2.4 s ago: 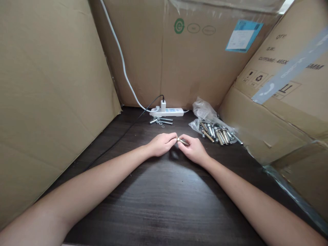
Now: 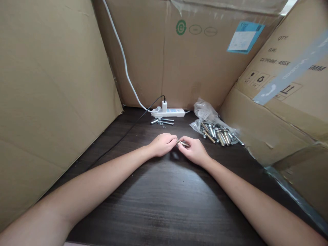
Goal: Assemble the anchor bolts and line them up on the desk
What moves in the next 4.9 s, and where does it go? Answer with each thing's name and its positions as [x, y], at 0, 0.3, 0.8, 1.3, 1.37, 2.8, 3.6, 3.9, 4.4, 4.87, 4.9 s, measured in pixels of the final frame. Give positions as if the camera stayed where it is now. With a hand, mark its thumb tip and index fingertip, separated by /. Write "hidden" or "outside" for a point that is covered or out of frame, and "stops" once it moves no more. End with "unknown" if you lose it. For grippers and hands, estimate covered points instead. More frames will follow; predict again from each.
left hand: [176, 140]/[174, 148] [178, 141]/[174, 148] [178, 140]/[178, 142] [178, 141]/[175, 147] [179, 141]/[174, 148] [179, 139]/[176, 145] [179, 140]/[173, 148] [178, 142]/[179, 142] [179, 140]/[177, 145] [179, 138]/[174, 147] [179, 138]/[175, 146]

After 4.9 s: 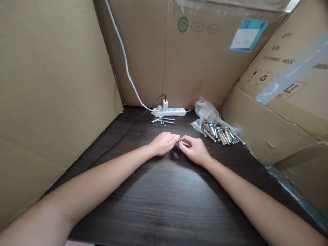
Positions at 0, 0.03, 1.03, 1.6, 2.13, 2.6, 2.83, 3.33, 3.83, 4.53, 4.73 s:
left hand: [180, 137]/[175, 146] [180, 137]/[176, 145] [175, 132]/[174, 138] [178, 134]/[178, 139] [178, 135]/[177, 139] [181, 134]/[178, 139] [184, 135]/[179, 140] stops
right hand: [180, 145]/[179, 145] [180, 144]/[179, 145] [182, 140]/[181, 141] [180, 142]/[179, 134] [179, 142]/[179, 136] [179, 142]/[179, 136] [179, 143]/[179, 138] [180, 144]/[179, 139] [181, 144]/[179, 141] stops

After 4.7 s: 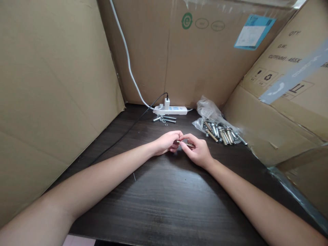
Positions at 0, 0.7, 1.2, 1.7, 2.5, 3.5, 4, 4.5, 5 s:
gold anchor bolt: [187, 143] [189, 143] [189, 140] [193, 134] [175, 125] [171, 124] stops
metal bolt sleeve: hidden hidden hidden [176, 127] [157, 124] hidden hidden hidden hidden
left hand: [180, 141]/[180, 140] [186, 138]/[182, 141] [185, 135]/[180, 141] [173, 125]/[171, 128] [157, 127]/[157, 126] [161, 129]/[164, 130] [159, 125]/[165, 122] [158, 126]/[161, 131] [160, 129]/[166, 130]
right hand: [182, 144]/[180, 142] [183, 144]/[183, 140] [184, 141]/[185, 137] [191, 136]/[191, 139] [177, 127]/[176, 128] [173, 123]/[171, 122] [178, 122]/[176, 122] [199, 129]/[195, 129] [232, 133]/[228, 132]

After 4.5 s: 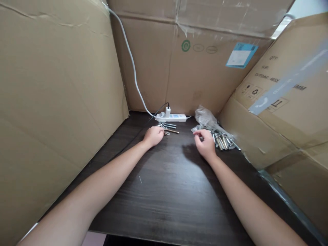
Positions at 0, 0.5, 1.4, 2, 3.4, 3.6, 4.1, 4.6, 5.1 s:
gold anchor bolt: [209, 141] [209, 141] [209, 141] [208, 140] [184, 154] stops
left hand: [161, 133]/[164, 137] [163, 136]/[168, 136] [165, 137]/[161, 141] [165, 137]/[162, 142] [178, 155]/[175, 157] [178, 154]/[178, 152] [179, 156]/[179, 154] [178, 155]/[178, 152] [177, 154]/[180, 152]
right hand: [198, 136]/[194, 136] [228, 139]/[224, 139] [224, 141]/[222, 141] [210, 144]/[212, 147] [184, 156]/[184, 158] stops

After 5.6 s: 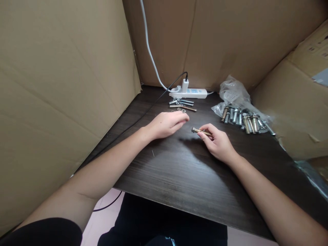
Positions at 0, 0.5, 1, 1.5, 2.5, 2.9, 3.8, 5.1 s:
left hand: [184, 124]/[188, 123] [183, 126]/[187, 128] [189, 135]/[192, 132] [192, 136]/[193, 133] [191, 137]/[192, 138] [191, 138]/[197, 133] [196, 137]/[196, 135] [195, 136]/[193, 135]
right hand: [199, 134]/[200, 134] [199, 136]/[200, 134] [198, 137]/[199, 134] [197, 138]/[196, 133] [196, 140]/[197, 134] stops

